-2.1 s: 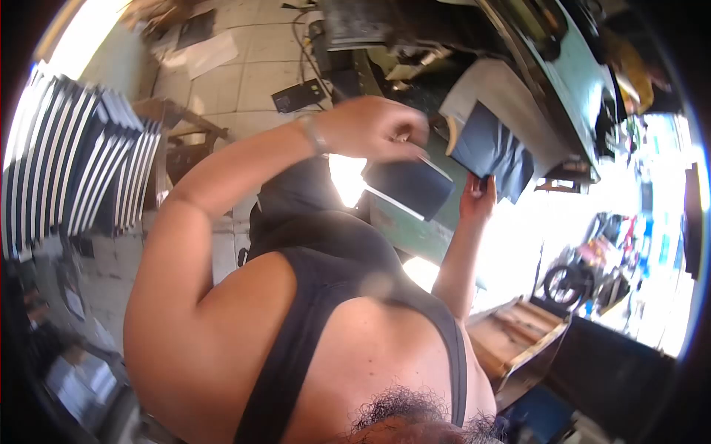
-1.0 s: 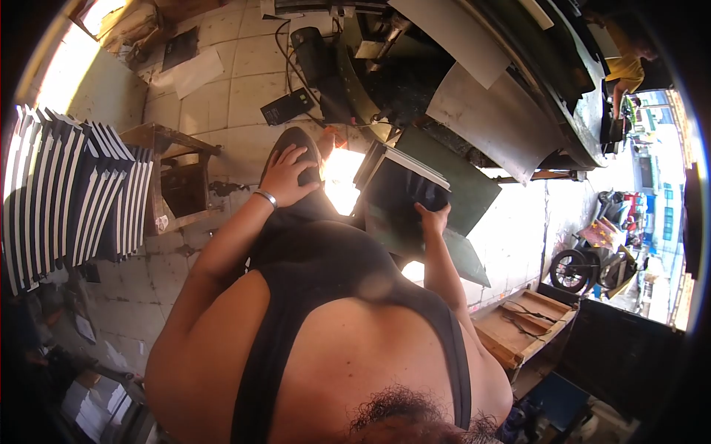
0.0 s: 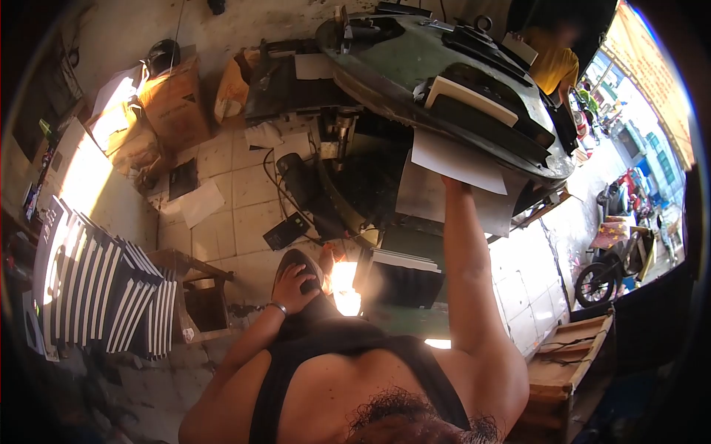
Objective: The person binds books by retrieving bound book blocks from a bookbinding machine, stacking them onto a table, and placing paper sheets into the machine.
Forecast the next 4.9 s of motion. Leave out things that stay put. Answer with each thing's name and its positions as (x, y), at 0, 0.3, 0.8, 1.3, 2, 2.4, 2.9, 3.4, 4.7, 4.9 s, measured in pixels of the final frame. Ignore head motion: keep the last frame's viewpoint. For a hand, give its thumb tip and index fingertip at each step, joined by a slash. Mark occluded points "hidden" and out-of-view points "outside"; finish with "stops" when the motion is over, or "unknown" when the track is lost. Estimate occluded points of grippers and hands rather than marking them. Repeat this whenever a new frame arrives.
dark blue book: hidden hidden (450, 196) (402, 272) (399, 281) (397, 281) (392, 279) (391, 281) (398, 279) (398, 279)
right hand: (473, 137)/(464, 122) (484, 147)/(477, 130) (456, 216)/(458, 212) (416, 254)/(411, 243) (419, 290)/(449, 269) (413, 288)/(445, 268) (392, 261)/(394, 240) (389, 259)/(386, 245) (480, 138)/(472, 125) (481, 169)/(476, 163)

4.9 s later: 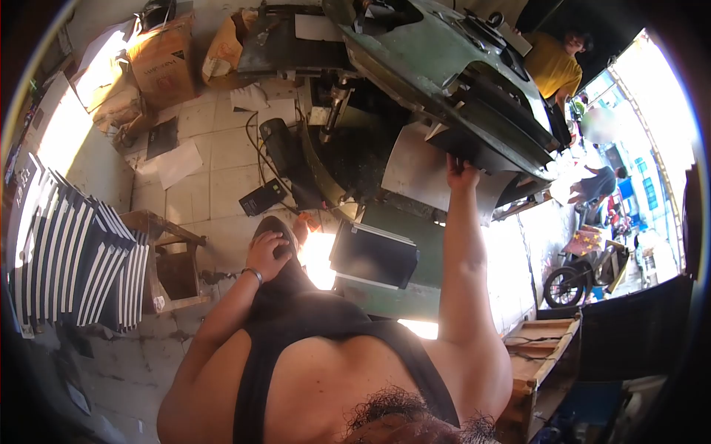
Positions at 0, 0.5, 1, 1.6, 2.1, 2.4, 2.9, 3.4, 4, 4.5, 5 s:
dark blue book: (467, 147) (428, 203) (385, 267) (380, 263) (380, 259) (374, 256) (378, 262) stops
dark blue book: hidden hidden hidden hidden hidden hidden hidden hidden hidden (469, 155) (422, 196)
left hand: (289, 255)/(286, 244) (288, 255)/(285, 243) (289, 256)/(286, 244) (295, 259)/(288, 237) (344, 274)/(334, 226) (344, 274)/(336, 230) (301, 264)/(281, 222) (294, 270)/(277, 226) stops
right hand: (471, 157)/(468, 151) (436, 222)/(437, 217) (402, 279)/(429, 265) (397, 276)/(431, 258) (361, 276)/(371, 234) unknown

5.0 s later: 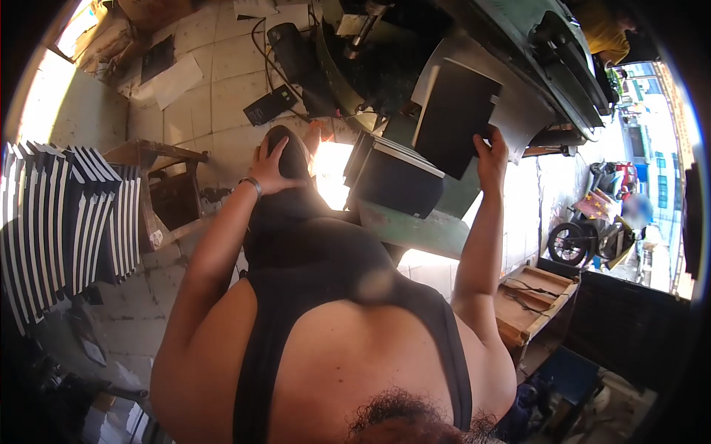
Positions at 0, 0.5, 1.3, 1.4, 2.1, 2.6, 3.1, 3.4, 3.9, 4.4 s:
dark blue book: (457, 118) (400, 180) (397, 180) stops
white paper sheet: outside outside outside outside outside outside outside outside outside (291, 3)
right hand: (476, 135)/(481, 124) (432, 175)/(450, 149) (415, 206)/(451, 186) (415, 198)/(453, 175) (401, 176)/(408, 148) (532, 127)/(547, 143) (548, 135)/(550, 150) (544, 130)/(549, 147) (541, 133)/(546, 149) (453, 136)/(464, 129)

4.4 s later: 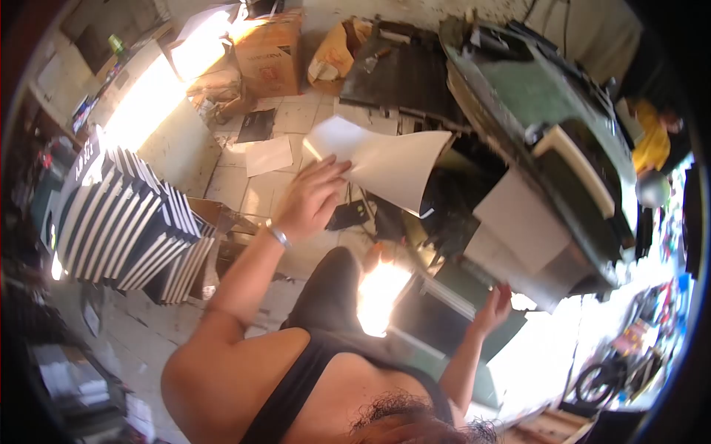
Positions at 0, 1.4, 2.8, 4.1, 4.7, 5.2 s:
white paper sheet: (380, 161) (388, 234) (420, 77) (429, 62) stops
left hand: (334, 194)/(342, 183) (299, 193)/(301, 174) (419, 173)/(424, 154) (465, 110)/(459, 90) (450, 94)/(439, 72) (407, 173)/(410, 144)
right hand: (494, 291)/(506, 284) (448, 252)/(446, 248) (439, 234)/(446, 212) (444, 240)/(455, 226) (444, 241)/(455, 228) (448, 236)/(460, 217)

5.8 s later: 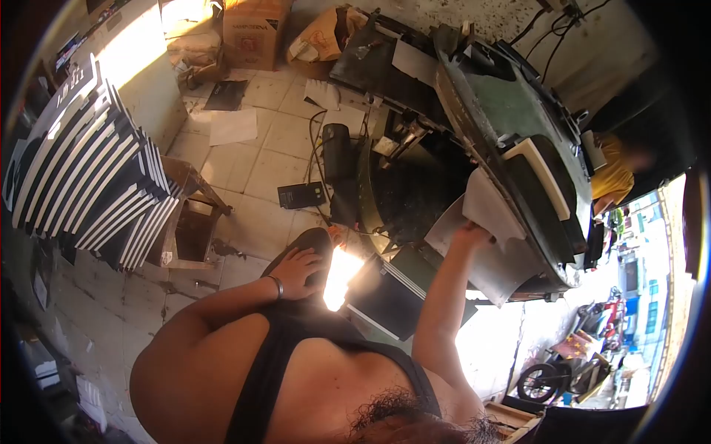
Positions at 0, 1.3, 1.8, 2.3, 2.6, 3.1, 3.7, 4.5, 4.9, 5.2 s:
dark blue book: hidden (467, 270) (411, 304) (388, 302) (393, 307) (411, 306) (392, 306) stops
left hand: (321, 287)/(323, 268) (315, 281)/(319, 265) (314, 279)/(316, 264) (315, 279)/(318, 265) (313, 278)/(315, 263) (314, 278)/(316, 263) (319, 281)/(321, 266) (315, 272)/(317, 258) stops
right hand: (495, 218)/(496, 217) (464, 287)/(464, 284) (437, 300)/(438, 286) (396, 303)/(413, 288) (400, 308)/(413, 297) (424, 325)/(452, 338) (403, 318)/(441, 318) (506, 193)/(505, 183) (520, 204)/(517, 194) (525, 222)/(521, 209)

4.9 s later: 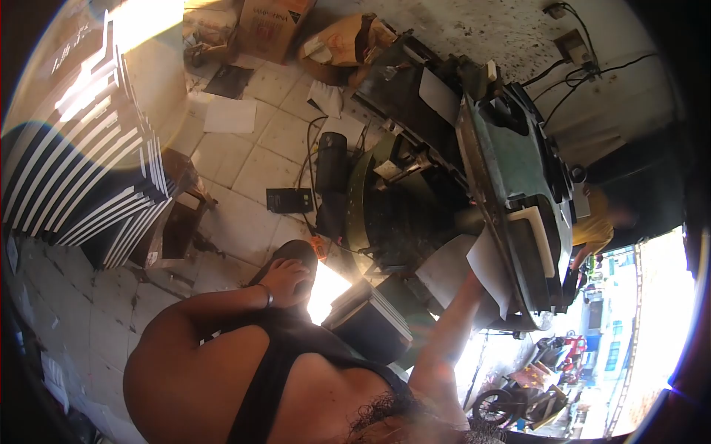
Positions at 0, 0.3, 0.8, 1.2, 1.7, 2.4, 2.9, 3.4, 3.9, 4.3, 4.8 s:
dark blue book: hidden hidden (444, 301) (382, 339) (375, 333) stops
left hand: (306, 294)/(309, 280) (304, 294)/(307, 279) (305, 291)/(308, 278) (320, 299)/(322, 279) (351, 324)/(341, 296) (328, 298)/(330, 266) unknown
right hand: (509, 253)/(507, 241) (510, 268)/(508, 256) (453, 311)/(456, 304) (407, 328)/(418, 311) (383, 350)/(412, 346) (384, 351)/(411, 346) (384, 351)/(411, 346) (441, 298)/(449, 289) (495, 241)/(491, 227) (502, 249)/(501, 239) (508, 268)/(508, 259)

